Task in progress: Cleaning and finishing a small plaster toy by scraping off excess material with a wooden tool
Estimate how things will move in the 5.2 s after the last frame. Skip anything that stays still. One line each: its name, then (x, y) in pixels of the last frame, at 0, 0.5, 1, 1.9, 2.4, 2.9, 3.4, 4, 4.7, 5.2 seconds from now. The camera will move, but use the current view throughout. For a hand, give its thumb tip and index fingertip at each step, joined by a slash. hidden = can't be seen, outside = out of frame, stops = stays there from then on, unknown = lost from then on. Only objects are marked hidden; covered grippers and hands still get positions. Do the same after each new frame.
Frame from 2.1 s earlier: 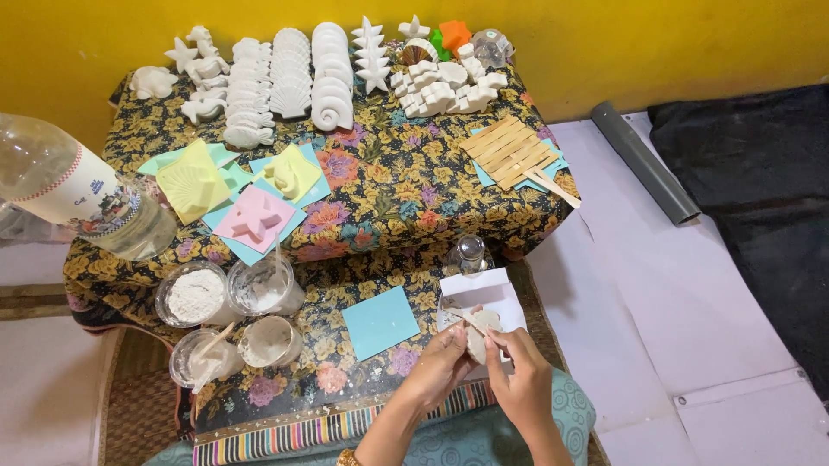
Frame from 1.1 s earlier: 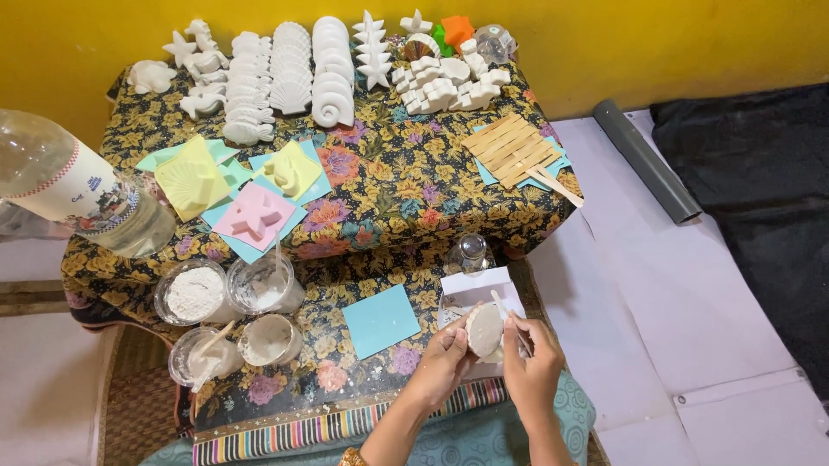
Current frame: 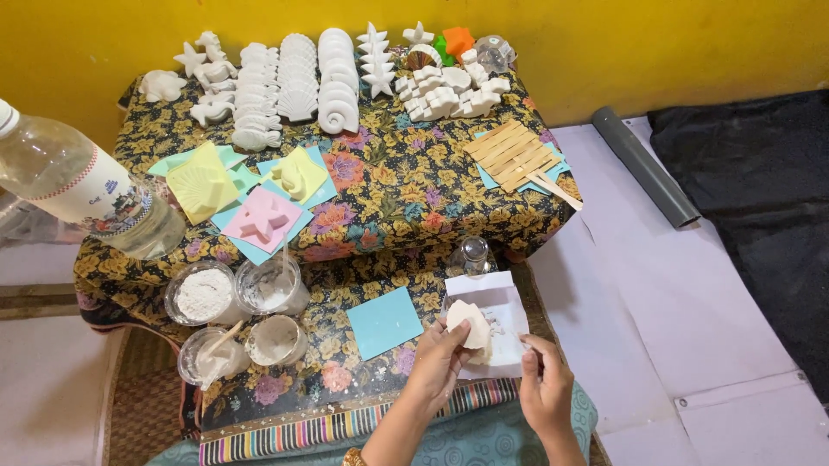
wooden scraping stick: (528, 346) (499, 350) (499, 340) (532, 316) (497, 340) (497, 340) (505, 330) (520, 335) (494, 348) (495, 346)
left hand: (465, 325)/(465, 319) (469, 325)/(473, 319) (471, 323)/(478, 308) (474, 325)/(478, 304) stops
right hand: (525, 353)/(525, 339) (500, 360)/(504, 362) (505, 351)/(511, 353) (529, 325)/(514, 320) (502, 354)/(505, 355) (498, 353)/(504, 353) (507, 341)/(514, 342) (504, 331)/(506, 327) (498, 359)/(505, 360) (501, 357)/(513, 367)

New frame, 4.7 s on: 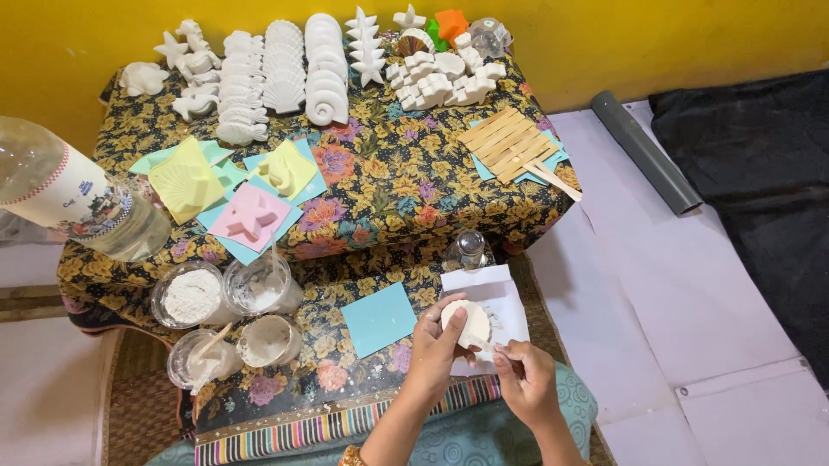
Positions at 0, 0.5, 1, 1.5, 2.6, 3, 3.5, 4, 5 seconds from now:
white plaster scallop shell: (466, 325) (466, 328) (471, 332) (473, 333) (480, 341) (483, 345) (482, 327) (484, 338) (492, 328)
wooden scraping stick: (490, 346) (491, 343) (502, 341) (510, 332) (514, 345) (512, 338) (529, 324) (518, 323) (531, 314)
left hand: (463, 311)/(467, 296) (464, 313)/(471, 298) (471, 318)/(479, 303) (477, 324)/(486, 297) (481, 332)/(494, 302) (481, 336)/(493, 324) (486, 331)/(475, 307) (490, 327)/(480, 316) (491, 338)/(489, 322)
right hand: (494, 356)/(501, 358) (497, 355)/(509, 364) (503, 350)/(512, 360) (510, 340)/(509, 344) (514, 353)/(518, 360) (515, 345)/(518, 354) (514, 332)/(515, 314) (495, 334)/(497, 322) (515, 321)/(520, 331)

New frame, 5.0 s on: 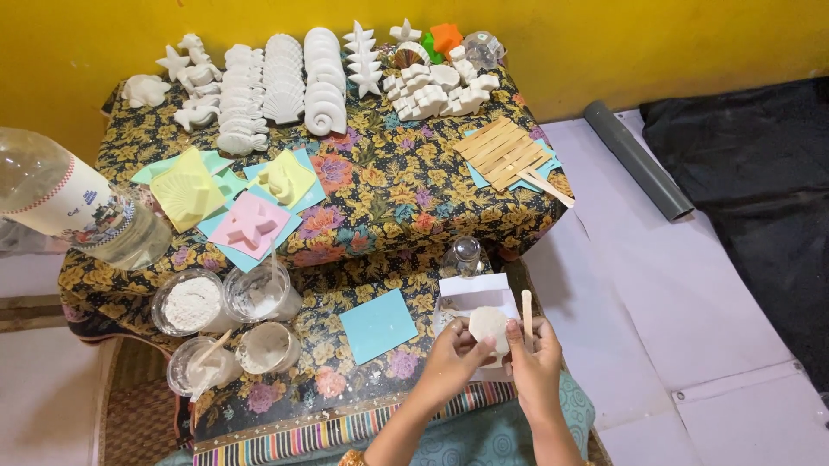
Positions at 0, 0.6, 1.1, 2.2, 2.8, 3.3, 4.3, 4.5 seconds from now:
white plaster scallop shell: (488, 331) (480, 336) (475, 335) (488, 346) (475, 333) (482, 341) (472, 327) (470, 326)
wooden scraping stick: (527, 317) (497, 336) (496, 337) (476, 320) (499, 338) (501, 332) (496, 332) (493, 334)
left hand: (488, 341)/(486, 325) (473, 334)/(479, 329) (474, 334)/(478, 331) (484, 348)/(490, 333) (472, 333)/(474, 322) (478, 341)/(481, 333) (469, 328)/(470, 315) (469, 328)/(467, 319)
right hand: (512, 324)/(516, 334) (508, 346)/(513, 345) (505, 344)/(512, 348) (494, 335)/(493, 323) (510, 346)/(516, 350) (510, 342)/(516, 348) (508, 340)/(511, 336) (505, 342)/(509, 341)

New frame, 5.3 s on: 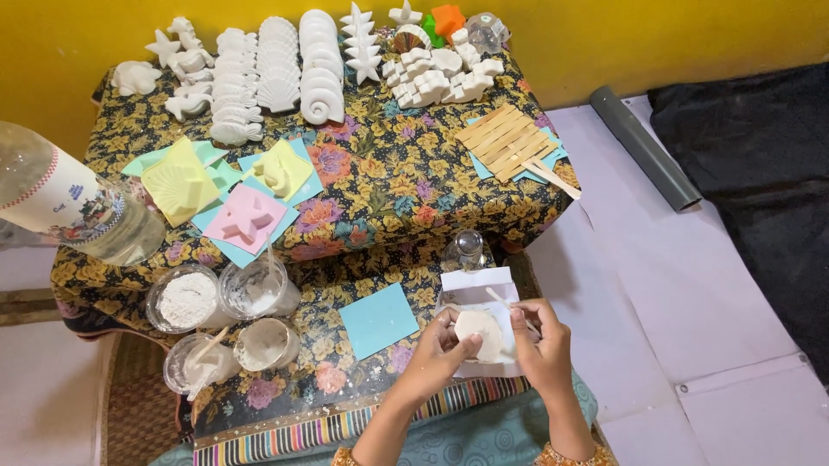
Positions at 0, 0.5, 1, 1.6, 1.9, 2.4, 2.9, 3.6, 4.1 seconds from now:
white plaster scallop shell: (478, 334) (467, 318) (466, 319) (463, 318) (460, 318) (471, 327) (459, 323) (473, 316) (478, 333)
wooden scraping stick: (505, 306) (522, 316) (492, 335) (508, 312) (494, 335) (500, 312) (497, 312) hidden hidden
left hand: (478, 339)/(475, 326) (467, 325)/(463, 309) (464, 323)/(461, 309) (463, 321)/(462, 307) (464, 320)/(465, 304) (474, 337)/(474, 299) (452, 314)/(453, 314) (469, 321)/(486, 321) (469, 338)/(473, 317)
right hand: (513, 314)/(513, 311) (537, 326)/(522, 319) (494, 346)/(501, 348) (511, 324)/(517, 333) (498, 343)/(507, 350) (503, 323)/(508, 321) (508, 326)/(505, 319) (481, 347)/(486, 325) (491, 341)/(493, 321)

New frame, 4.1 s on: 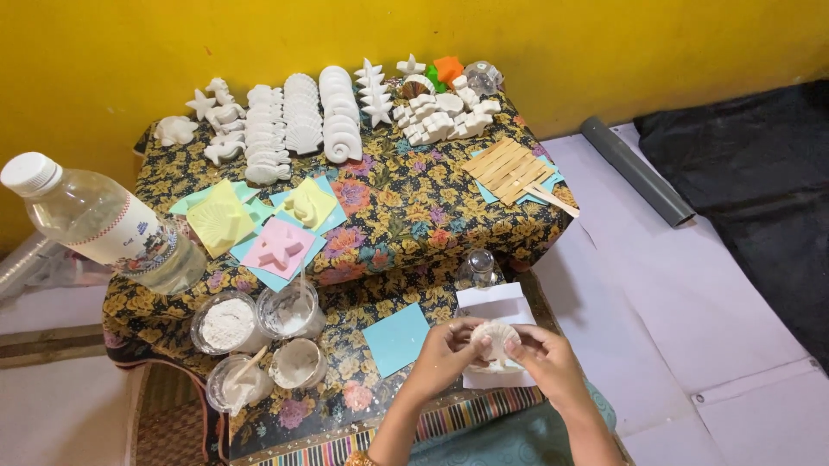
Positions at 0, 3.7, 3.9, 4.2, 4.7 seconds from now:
white plaster scallop shell: (495, 342) (302, 144) (293, 143) (300, 149) (300, 149)
right hand: (508, 349)/(507, 330) (256, 160)/(255, 157) (262, 154)/(255, 145) (361, 278)/(364, 273) (404, 325)/(410, 312)

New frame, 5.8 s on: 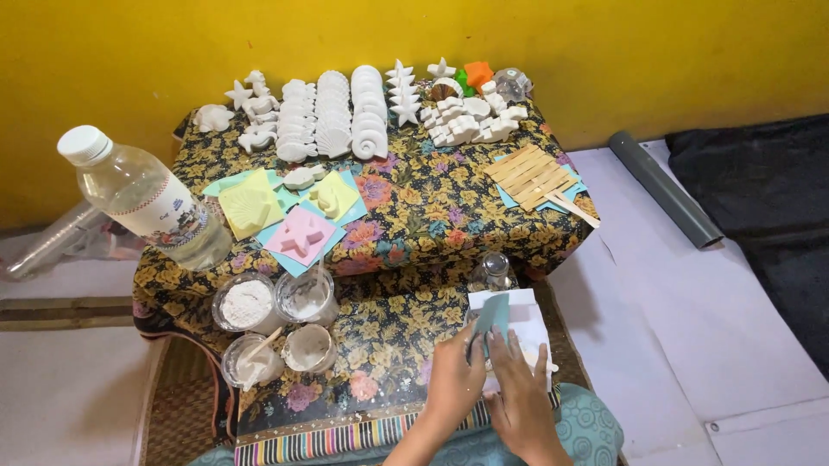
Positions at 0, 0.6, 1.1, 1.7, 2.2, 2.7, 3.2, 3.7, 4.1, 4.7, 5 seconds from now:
light blue square card: (491, 324) (480, 288) (484, 203) (512, 190) (501, 187) stops
woven bamboo hand fan: (531, 176) (531, 176) (545, 152) (536, 172) (528, 169) stops
yellow silicone seahorse mold: (330, 197) (330, 197) (330, 197) (330, 197) (330, 197) (329, 188) (353, 192) (388, 301) (402, 343) (407, 320) (418, 330)
light blue backing card: (354, 210) (354, 210) (354, 210) (354, 210) (354, 210) (349, 201) (366, 208) (395, 317) (408, 354) (392, 323) (372, 336)
left hand: (478, 345)/(489, 317) (455, 289)/(464, 278) (461, 208)/(457, 192) (509, 201)/(495, 166) (392, 368)/(394, 346) (372, 356)/(376, 349) (374, 353)/(377, 351) (361, 351)/(371, 346) (383, 356)/(378, 341) (394, 349)/(392, 325) (361, 344)/(359, 330)
right hand: (494, 385)/(498, 336) (566, 244)/(589, 209) (581, 204)/(580, 184) (571, 206)/(570, 200) (437, 222)/(435, 204) (332, 181)/(356, 184) (367, 187)/(365, 189) (406, 304)/(410, 292) (416, 352)/(418, 337) (407, 341)/(410, 320) (425, 349)/(421, 329)

